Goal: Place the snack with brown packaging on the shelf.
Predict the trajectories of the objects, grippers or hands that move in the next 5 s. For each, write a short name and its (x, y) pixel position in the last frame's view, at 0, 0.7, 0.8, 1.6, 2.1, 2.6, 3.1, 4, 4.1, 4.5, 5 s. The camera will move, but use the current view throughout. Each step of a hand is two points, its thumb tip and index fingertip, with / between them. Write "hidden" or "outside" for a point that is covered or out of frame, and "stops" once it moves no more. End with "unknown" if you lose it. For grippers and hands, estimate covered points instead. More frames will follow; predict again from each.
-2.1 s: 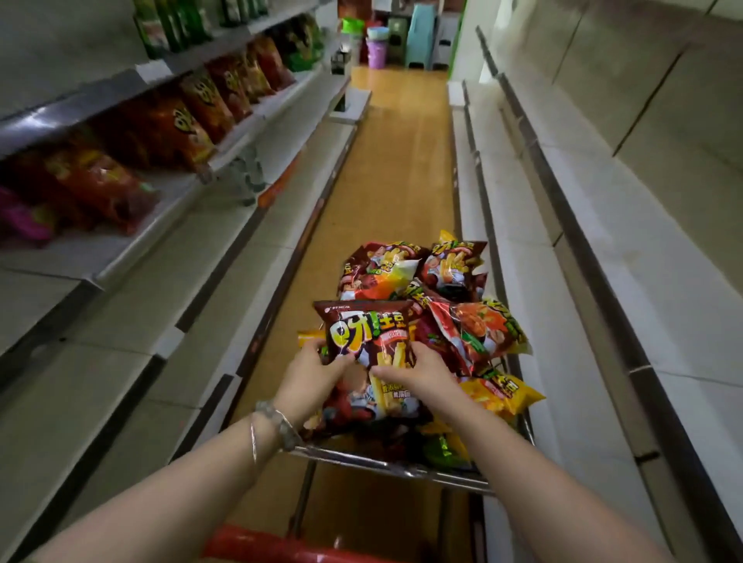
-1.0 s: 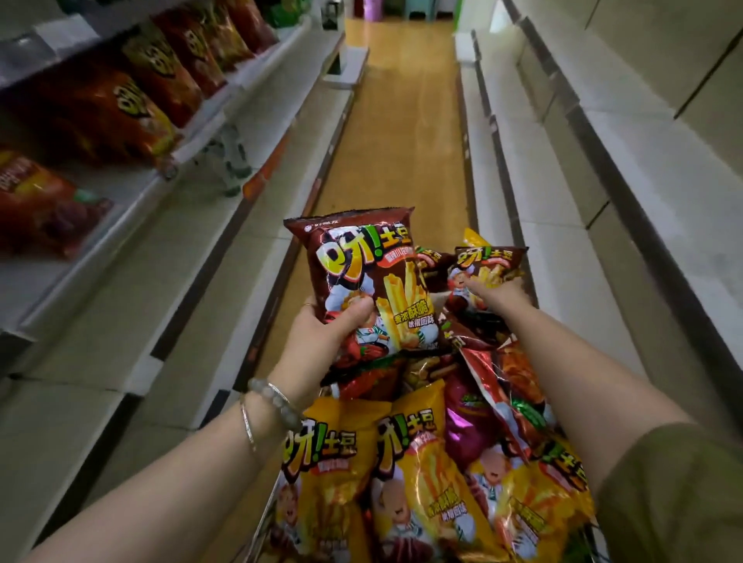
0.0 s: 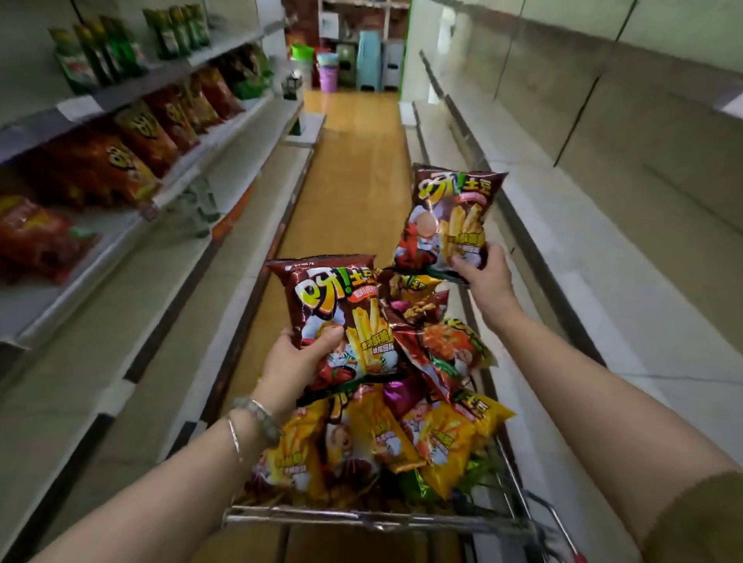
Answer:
brown snack bag: (338, 322) (325, 413) (327, 411) (328, 432) stops
brown snack bag: (448, 223) (403, 357) (405, 355) (414, 391) stops
orange and pale green snack bag: (338, 316) (338, 316) (338, 316) (338, 316) (355, 304) (336, 322) (341, 316) (438, 304) (449, 316) (459, 363) hidden
orange and pale green snack bag: (447, 351) (447, 351) (447, 351) (447, 351) (455, 340) (466, 306) (474, 294) (498, 267) (512, 269) (642, 325) hidden
left hand: (344, 331)/(325, 324) (332, 427)/(316, 415) (336, 423)/(319, 416) (333, 354)/(301, 330) (367, 320)/(344, 300) (332, 303)/(309, 307) (333, 342)/(314, 306) (416, 314)/(403, 267) (446, 353)/(379, 280) (491, 427)/(443, 352) unknown
right hand: (451, 256)/(466, 246) (421, 379)/(421, 360) (422, 377)/(424, 360) (455, 338)/(464, 353) (442, 324)/(466, 355) (440, 308)/(487, 312) (456, 300)/(500, 297) (450, 279)/(491, 269) (455, 288)/(492, 275) (578, 339)/(678, 296) unknown

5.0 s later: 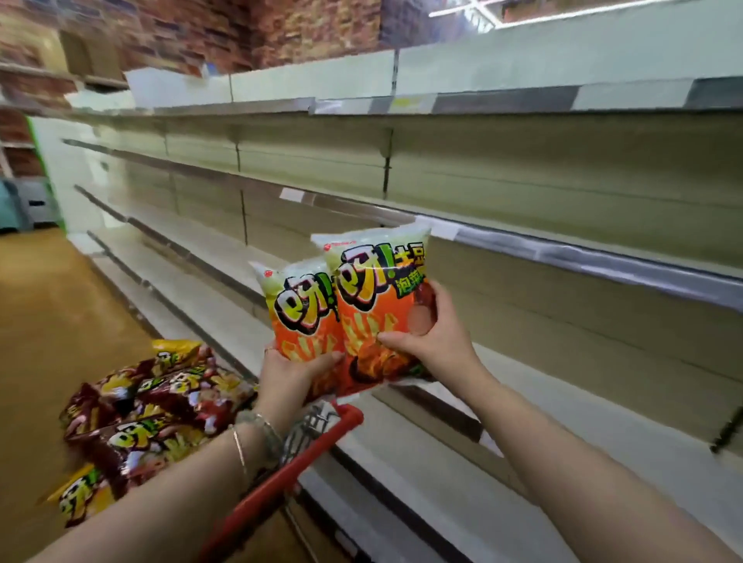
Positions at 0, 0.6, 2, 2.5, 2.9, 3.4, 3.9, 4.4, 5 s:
orange and pale green snack bag: (304, 327) outside outside outside outside outside stops
orange and pale green snack bag: (381, 308) outside outside outside outside outside stops
left hand: (346, 356)/(316, 332) outside outside outside outside outside (378, 373)/(365, 355) (207, 408)/(194, 403) (168, 433)/(96, 476)
right hand: (376, 339)/(412, 283) outside outside outside outside outside (405, 319)/(402, 292) (255, 347)/(250, 332) (203, 390)/(222, 372)

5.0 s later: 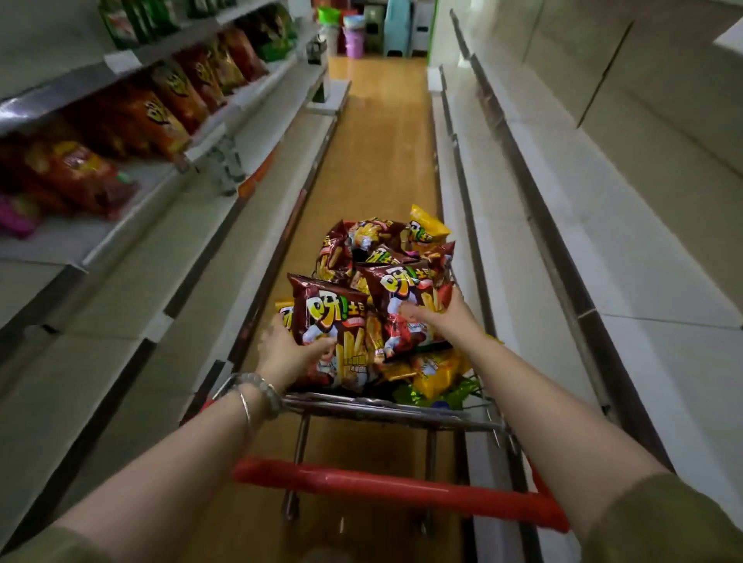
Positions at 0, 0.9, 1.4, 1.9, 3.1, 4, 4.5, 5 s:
brown snack bag: (332, 333) (353, 284) (610, 249) hidden hidden hidden hidden hidden
brown snack bag: (409, 306) (428, 253) outside hidden hidden hidden hidden hidden
left hand: (342, 337)/(295, 319) (357, 286)/(331, 260) (676, 314)/(605, 216) unknown
right hand: (405, 306)/(443, 289) (409, 257)/(442, 254) outside unknown

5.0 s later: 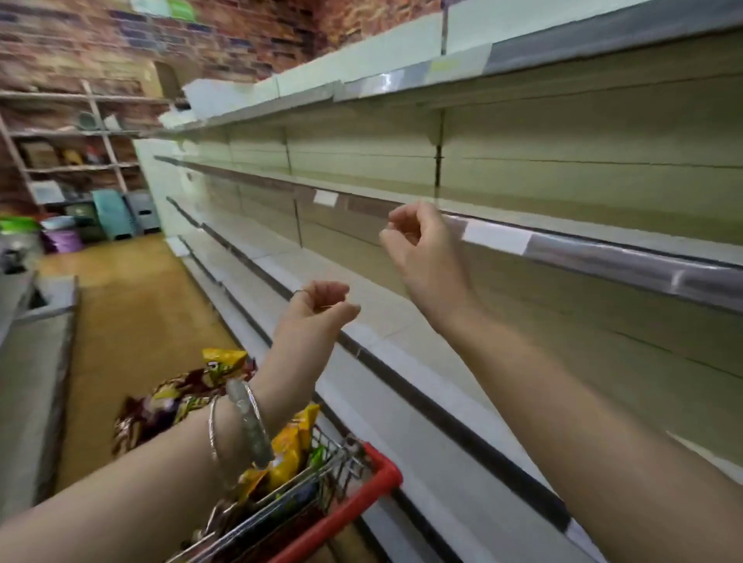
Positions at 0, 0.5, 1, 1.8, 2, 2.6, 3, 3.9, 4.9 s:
brown snack bag: (196, 415) (196, 415) (196, 415) (187, 416) (190, 379) (102, 412) (74, 440) (180, 333) outside
brown snack bag: (136, 420) (136, 420) (136, 420) (136, 420) (136, 420) (139, 416) (140, 413) (248, 297) hidden
left hand: (355, 302)/(352, 288) (212, 372)/(207, 364) (180, 422)/(173, 420) (150, 428)/(139, 430) (154, 417)/(133, 425) (104, 414)/(99, 428) (81, 444)/(73, 457) (202, 344)/(189, 338) outside
right hand: (381, 225)/(383, 213) (236, 317)/(234, 309) (222, 378)/(224, 373) (203, 396)/(216, 389) (213, 357)/(217, 350) (135, 364)/(141, 376) (139, 425)/(161, 412) (253, 295)/(258, 285) unknown

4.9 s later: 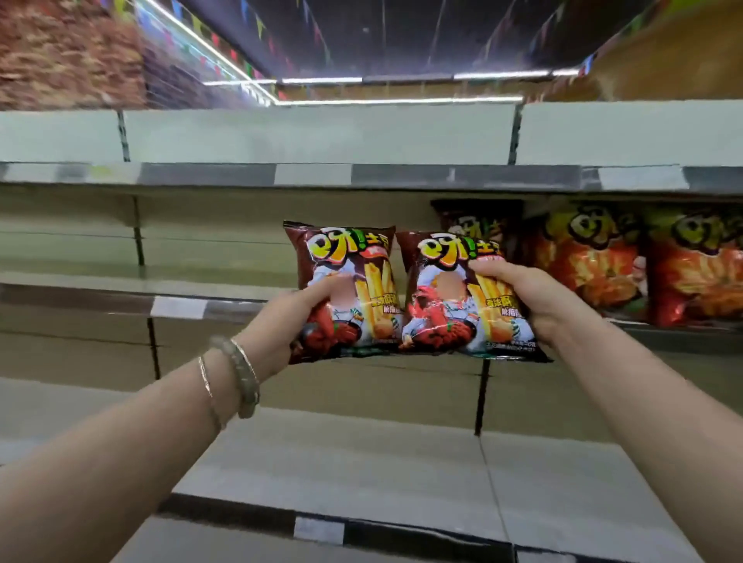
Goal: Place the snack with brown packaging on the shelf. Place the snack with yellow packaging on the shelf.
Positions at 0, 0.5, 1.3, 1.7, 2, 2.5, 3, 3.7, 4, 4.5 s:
brown snack bag: (346, 290) (380, 245) (408, 245) (406, 243) (402, 243) hidden hidden hidden hidden hidden
brown snack bag: (467, 295) (480, 258) (486, 268) (481, 257) stops
left hand: (353, 277)/(348, 300) (380, 243)/(376, 257) (404, 255)/(406, 257) (408, 260)/(389, 250) (363, 296)/(354, 275) outside outside outside outside outside
right hand: (465, 268)/(460, 276) (487, 254)/(489, 248) (489, 258)/(485, 248) (489, 244)/(519, 224) (367, 273)/(374, 254) outside outside outside outside outside

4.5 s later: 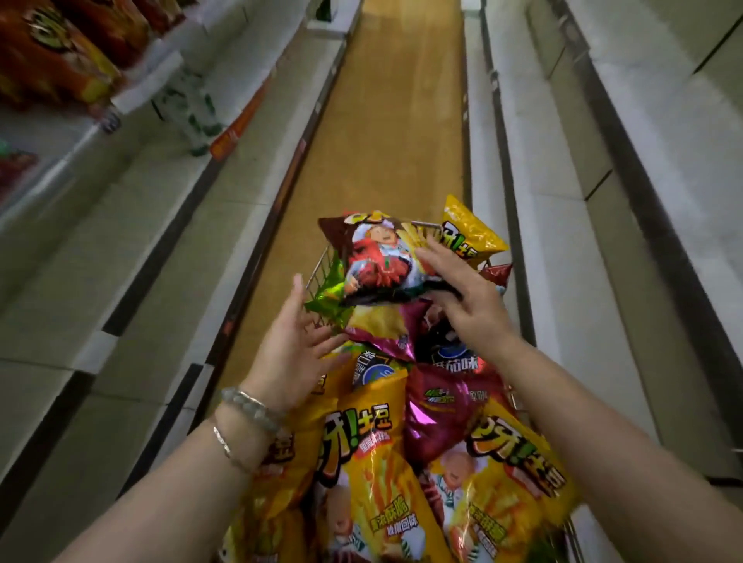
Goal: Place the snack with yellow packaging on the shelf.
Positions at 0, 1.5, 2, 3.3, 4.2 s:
brown snack bag: (387, 258) (441, 389) hidden hidden hidden
brown snack bag: (496, 279) outside hidden hidden hidden
left hand: (307, 278)/(332, 308) (500, 478)/(452, 359) unknown

